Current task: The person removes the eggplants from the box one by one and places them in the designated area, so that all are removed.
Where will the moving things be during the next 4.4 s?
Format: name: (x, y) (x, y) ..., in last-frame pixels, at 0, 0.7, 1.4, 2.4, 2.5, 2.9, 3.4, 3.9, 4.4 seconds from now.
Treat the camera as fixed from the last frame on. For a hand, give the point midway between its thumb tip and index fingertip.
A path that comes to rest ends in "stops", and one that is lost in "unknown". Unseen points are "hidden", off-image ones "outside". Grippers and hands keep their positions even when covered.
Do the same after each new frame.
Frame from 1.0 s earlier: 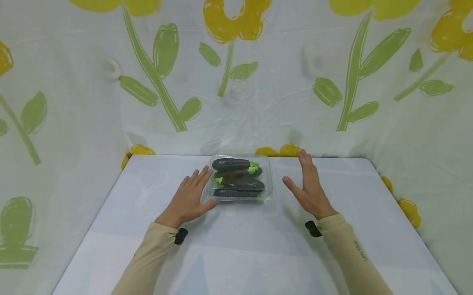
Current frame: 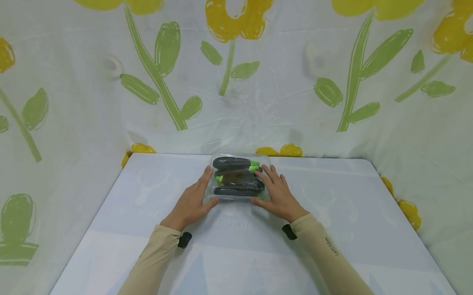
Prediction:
clear plastic clamshell box lid: (239, 175) (239, 173) (241, 172) (243, 170) (243, 170) (243, 170) (243, 169) (243, 167) (244, 160)
left hand: (213, 184) (213, 182) (217, 179) (219, 177) (219, 177) (219, 174) (218, 174) (216, 172) (213, 161)

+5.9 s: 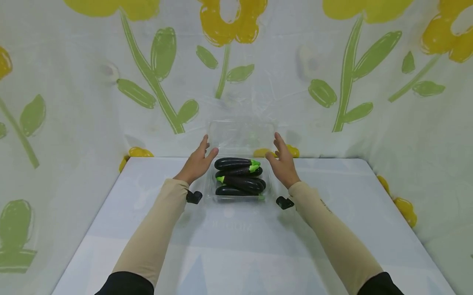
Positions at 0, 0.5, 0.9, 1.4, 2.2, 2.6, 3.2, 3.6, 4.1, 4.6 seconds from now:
dark eggplant with green stem: (242, 183) (242, 183) (242, 183) (242, 183) (241, 182) (242, 181) (242, 177) (247, 167) (272, 157) (294, 158)
left hand: (210, 142) (212, 146) (212, 146) (207, 161) (214, 184) unknown
right hand: (270, 142) (268, 146) (272, 147) (275, 146) (239, 176) (236, 183) (240, 179) (249, 170) (273, 159) (296, 159)

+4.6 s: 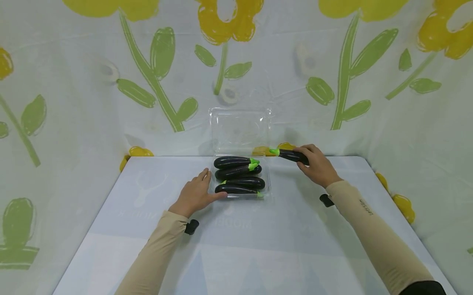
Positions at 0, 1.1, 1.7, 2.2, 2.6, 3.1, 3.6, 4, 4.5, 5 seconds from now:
dark eggplant with green stem: (291, 156) (297, 173) stops
right hand: (295, 157) (298, 174) (295, 172) (287, 163) (264, 151) (237, 149) (228, 155) (225, 159) stops

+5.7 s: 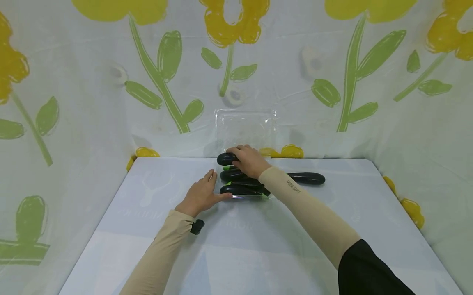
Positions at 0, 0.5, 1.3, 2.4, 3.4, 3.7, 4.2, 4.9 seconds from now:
dark eggplant with green stem: (237, 159) (241, 156) (269, 153) (309, 168) (308, 181) (308, 183) (306, 188) (309, 190)
right hand: (227, 158) (233, 156) (260, 154) (300, 168) (299, 179) (298, 182) (299, 186) (298, 185)

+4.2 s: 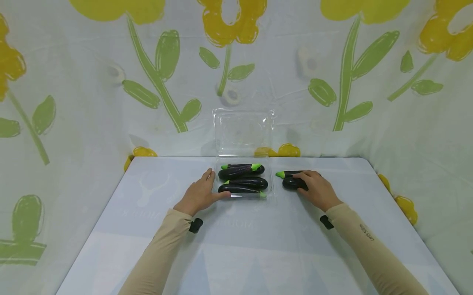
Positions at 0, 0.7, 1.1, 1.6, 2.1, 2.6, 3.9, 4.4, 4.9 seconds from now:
dark eggplant with green stem: (303, 185) (306, 186) (308, 187) (313, 191) stops
right hand: (295, 184) (294, 184) (294, 181) (291, 175) (281, 171) (266, 169) (228, 164) (224, 173) (226, 173)

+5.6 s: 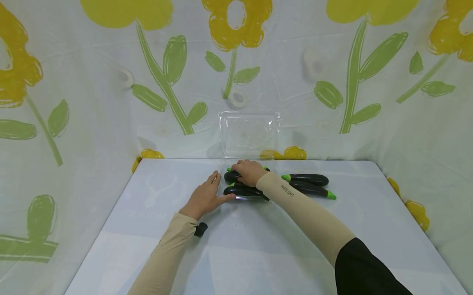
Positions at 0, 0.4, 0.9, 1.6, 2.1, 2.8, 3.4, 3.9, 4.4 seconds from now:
dark eggplant with green stem: (242, 175) (242, 175) (242, 172) (246, 169) (250, 168) (269, 171) (295, 167) (311, 173) (313, 183)
right hand: (232, 176) (232, 176) (232, 173) (237, 168) (242, 168) (263, 171) (290, 167) (306, 173) (308, 184)

